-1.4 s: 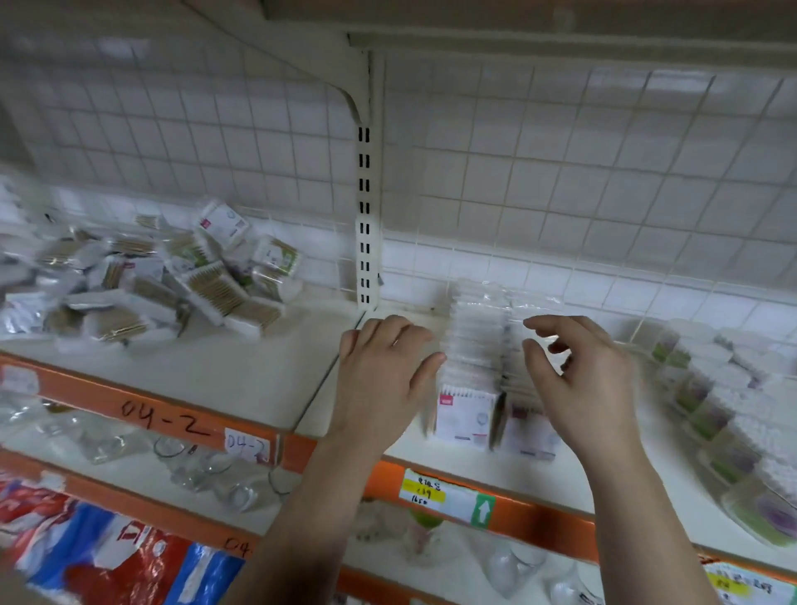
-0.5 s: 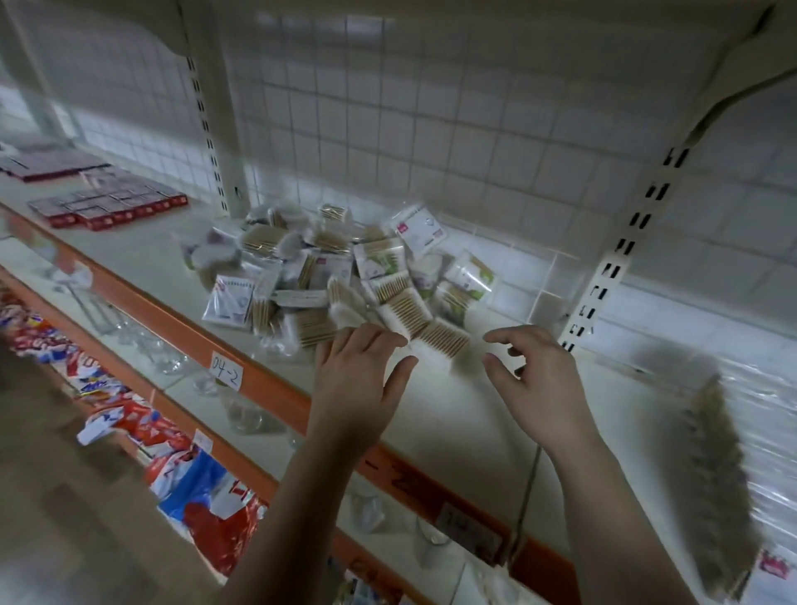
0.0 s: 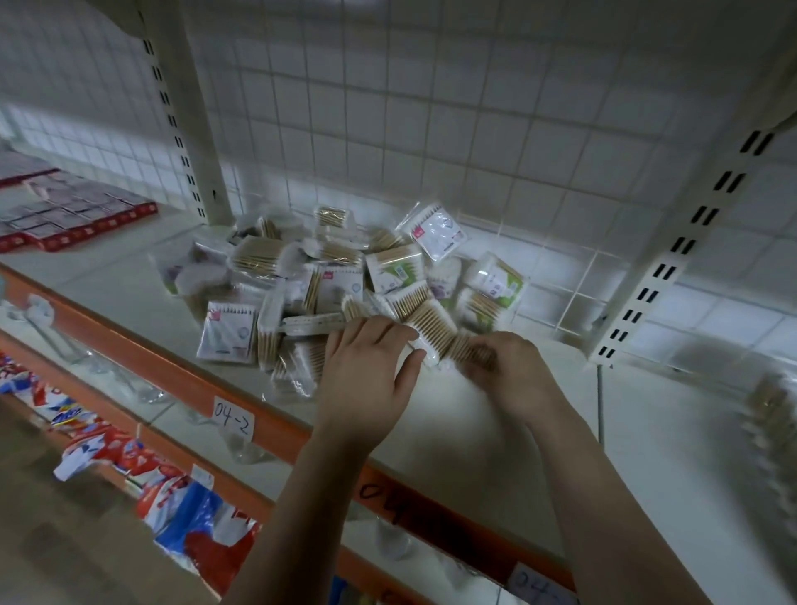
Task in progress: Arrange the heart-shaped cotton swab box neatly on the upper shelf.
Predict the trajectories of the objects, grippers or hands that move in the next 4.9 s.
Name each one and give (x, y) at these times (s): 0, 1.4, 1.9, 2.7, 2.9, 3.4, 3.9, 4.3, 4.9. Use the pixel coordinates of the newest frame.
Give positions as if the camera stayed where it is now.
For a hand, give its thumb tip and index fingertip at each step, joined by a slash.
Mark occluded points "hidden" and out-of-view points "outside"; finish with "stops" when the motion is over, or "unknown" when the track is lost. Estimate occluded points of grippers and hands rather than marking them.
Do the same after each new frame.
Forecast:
cotton swab packet with pink logo: (464, 351) (505, 363) (522, 376) (526, 365) (530, 362) (554, 391) (569, 398) (586, 405) (785, 407)
cotton swab packet with pink logo: (431, 327) (446, 323) (443, 341) (448, 359) (458, 357) (481, 373) (478, 378) (495, 387) (648, 368)
left hand: (415, 349)/(410, 337) (452, 317)/(453, 303) (452, 315)/(451, 294) (475, 341)/(466, 320) (482, 341)/(476, 324) (517, 368)/(484, 343) (507, 375)/(504, 348) (537, 387)/(512, 363) (643, 348)/(673, 324)
right hand: (457, 366)/(461, 346) (515, 361)/(513, 328) (510, 352)/(518, 356) (538, 346)/(534, 329) (548, 343)/(543, 320) (568, 377)/(565, 337) (584, 387)/(585, 361) (604, 393)/(603, 371) outside

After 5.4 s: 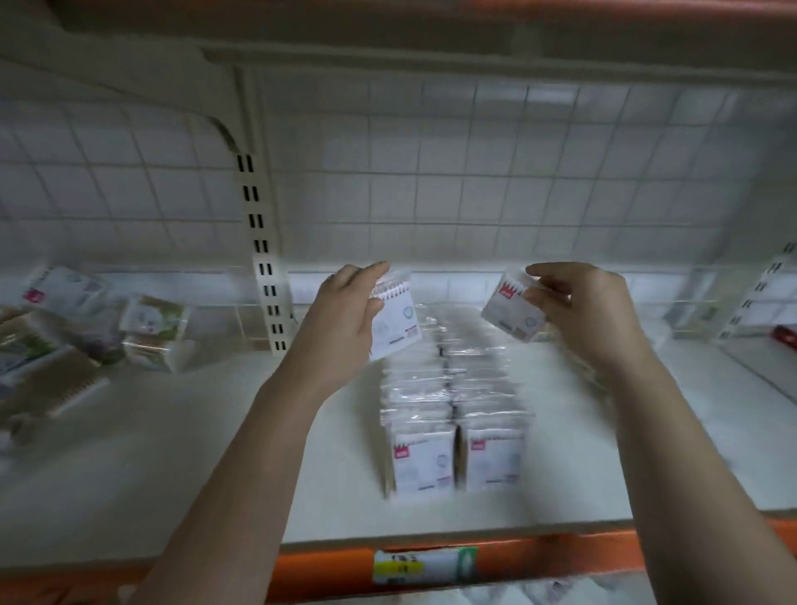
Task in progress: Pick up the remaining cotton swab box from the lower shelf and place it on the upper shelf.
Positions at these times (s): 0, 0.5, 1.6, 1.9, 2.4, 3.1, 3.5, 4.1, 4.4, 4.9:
cotton swab packet with pink logo: (516, 307) (508, 325) (508, 325) (511, 330) hidden hidden hidden hidden hidden hidden
cotton swab packet with pink logo: (392, 317) (452, 323) (492, 308) (532, 289) (525, 327) (513, 333) (511, 335) (511, 335) hidden hidden
left hand: (372, 296)/(385, 258) (438, 304)/(442, 275) (475, 286)/(488, 265) (520, 286)/(523, 267) (522, 320)/(523, 308) (507, 321)/(508, 306) (494, 288)/(488, 284) (248, 340)/(246, 335) (96, 388)/(101, 369) outside
right hand: (530, 294)/(529, 273) (521, 316)/(509, 310) (532, 321)/(525, 298) (546, 357)/(539, 337) (552, 390)/(549, 398) (548, 382)/(538, 377) (532, 332)/(520, 315) (317, 328)/(305, 310) (183, 363)/(171, 343) outside

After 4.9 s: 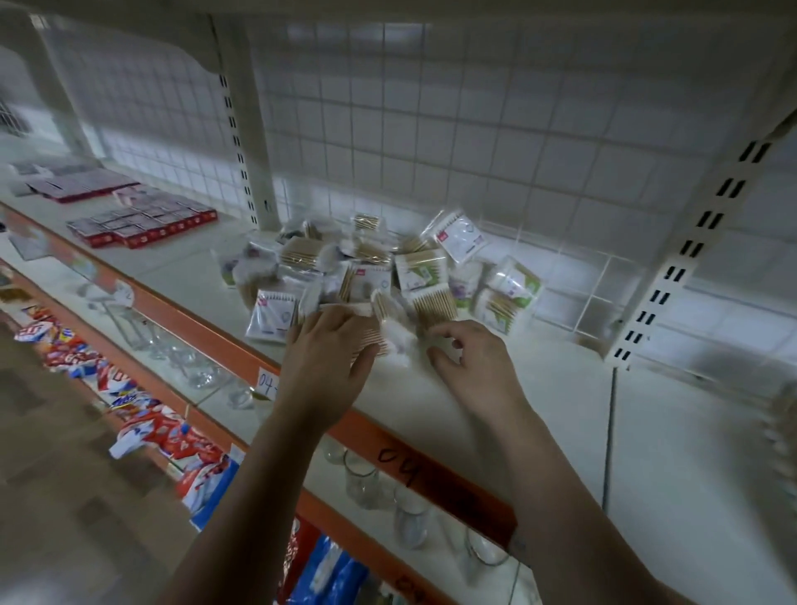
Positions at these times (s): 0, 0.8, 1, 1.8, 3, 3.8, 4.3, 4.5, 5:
cotton swab packet with pink logo: (394, 321) (391, 312) (405, 304) (469, 348) outside outside outside outside outside
cotton swab packet with pink logo: (371, 342) (371, 342) (362, 339) (371, 340) outside outside outside outside outside
left hand: (370, 344)/(367, 325) (331, 360)/(330, 335) (339, 359)/(338, 334) (358, 353)/(355, 331) outside outside outside outside outside
right hand: (428, 349)/(424, 328) (382, 323)/(386, 301) (407, 309)/(407, 294) (467, 329)/(472, 315) outside outside outside outside outside

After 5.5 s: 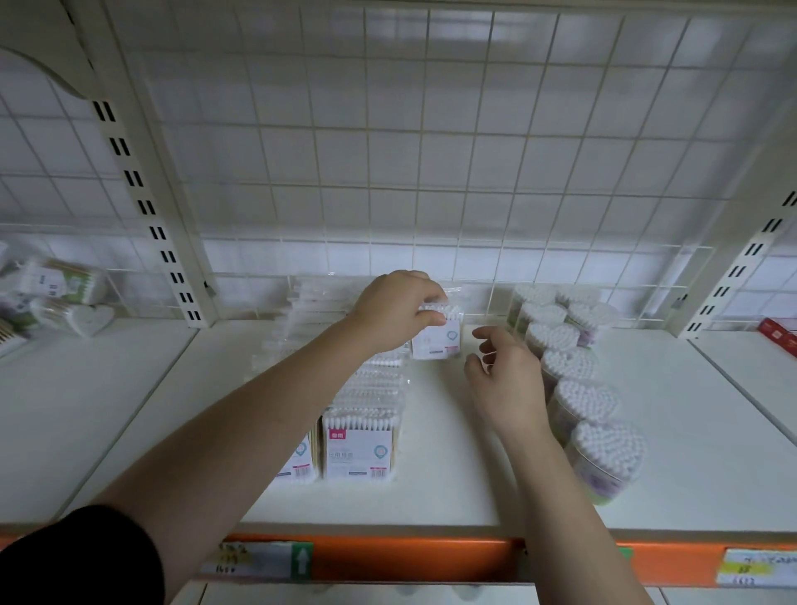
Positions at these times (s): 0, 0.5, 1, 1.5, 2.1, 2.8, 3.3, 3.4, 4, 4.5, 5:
left hand: (443, 315)/(440, 301) (442, 332)/(442, 310) (439, 322)/(441, 303) (346, 268)/(346, 260) outside outside outside outside outside outside outside
right hand: (475, 356)/(475, 333) (478, 379)/(471, 364) (477, 382)/(467, 370) (405, 319)/(397, 299) (97, 327)/(86, 307) outside outside outside outside outside outside

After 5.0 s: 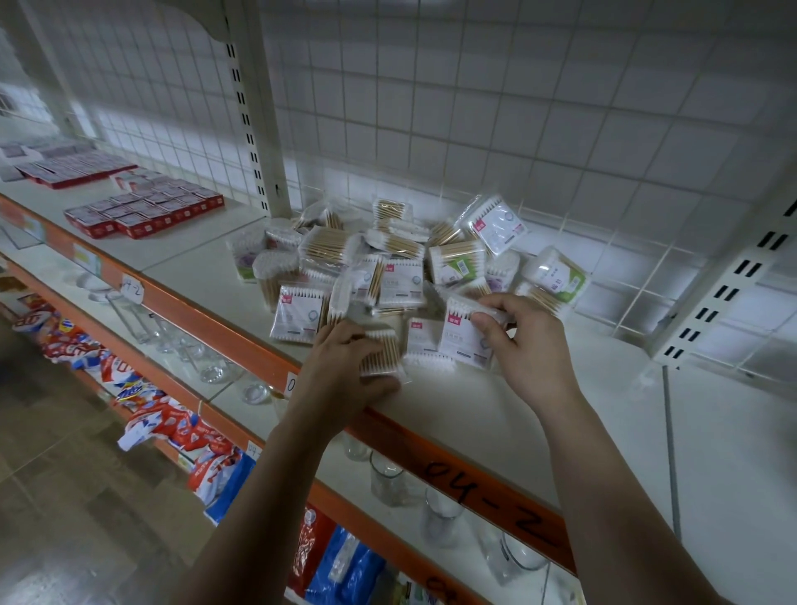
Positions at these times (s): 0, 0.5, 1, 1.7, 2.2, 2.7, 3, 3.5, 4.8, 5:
cotton swab packet with pink logo: (472, 332) (479, 336) (498, 343) (722, 427) hidden hidden hidden outside outside outside
cotton swab packet with pink logo: (380, 355) (384, 360) (396, 360) (565, 390) outside outside outside outside outside outside
left hand: (400, 377)/(382, 338) (406, 387)/(393, 338) (411, 358)/(402, 344) (615, 394)/(590, 360) outside unknown
right hand: (477, 311)/(476, 301) (485, 318)/(487, 306) (502, 322)/(503, 314) (731, 397)/(731, 386) outside unknown

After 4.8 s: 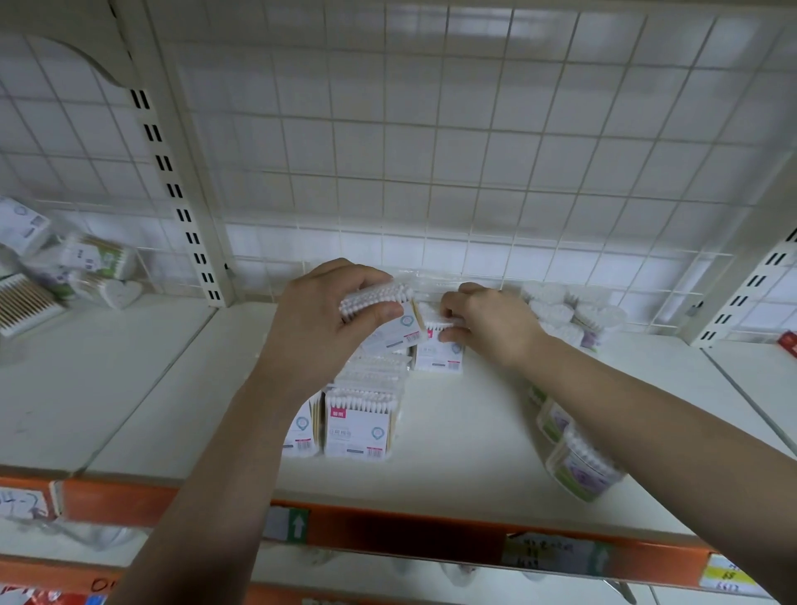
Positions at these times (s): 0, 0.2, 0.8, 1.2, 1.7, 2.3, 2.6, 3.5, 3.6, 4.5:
cotton swab packet with pink logo: (384, 318) (419, 307) (453, 361) (446, 369) (438, 358) (440, 358) (439, 357) (439, 357) (439, 357) hidden
left hand: (398, 303)/(390, 281) (422, 299)/(416, 281) (460, 362)/(457, 341) (455, 364)/(449, 340) (445, 346)/(442, 322) (450, 343)/(446, 318) (431, 308)/(417, 295) (87, 319)/(94, 309) (50, 322)/(64, 314) outside
right hand: (440, 332)/(449, 312) (460, 323)/(460, 306) (531, 347)/(523, 337) (536, 358)/(526, 350) (539, 358)/(529, 351) (543, 352)/(531, 347) (524, 342)/(511, 330) (163, 317)/(157, 305) (130, 315)/(124, 305) (70, 271)/(83, 236)

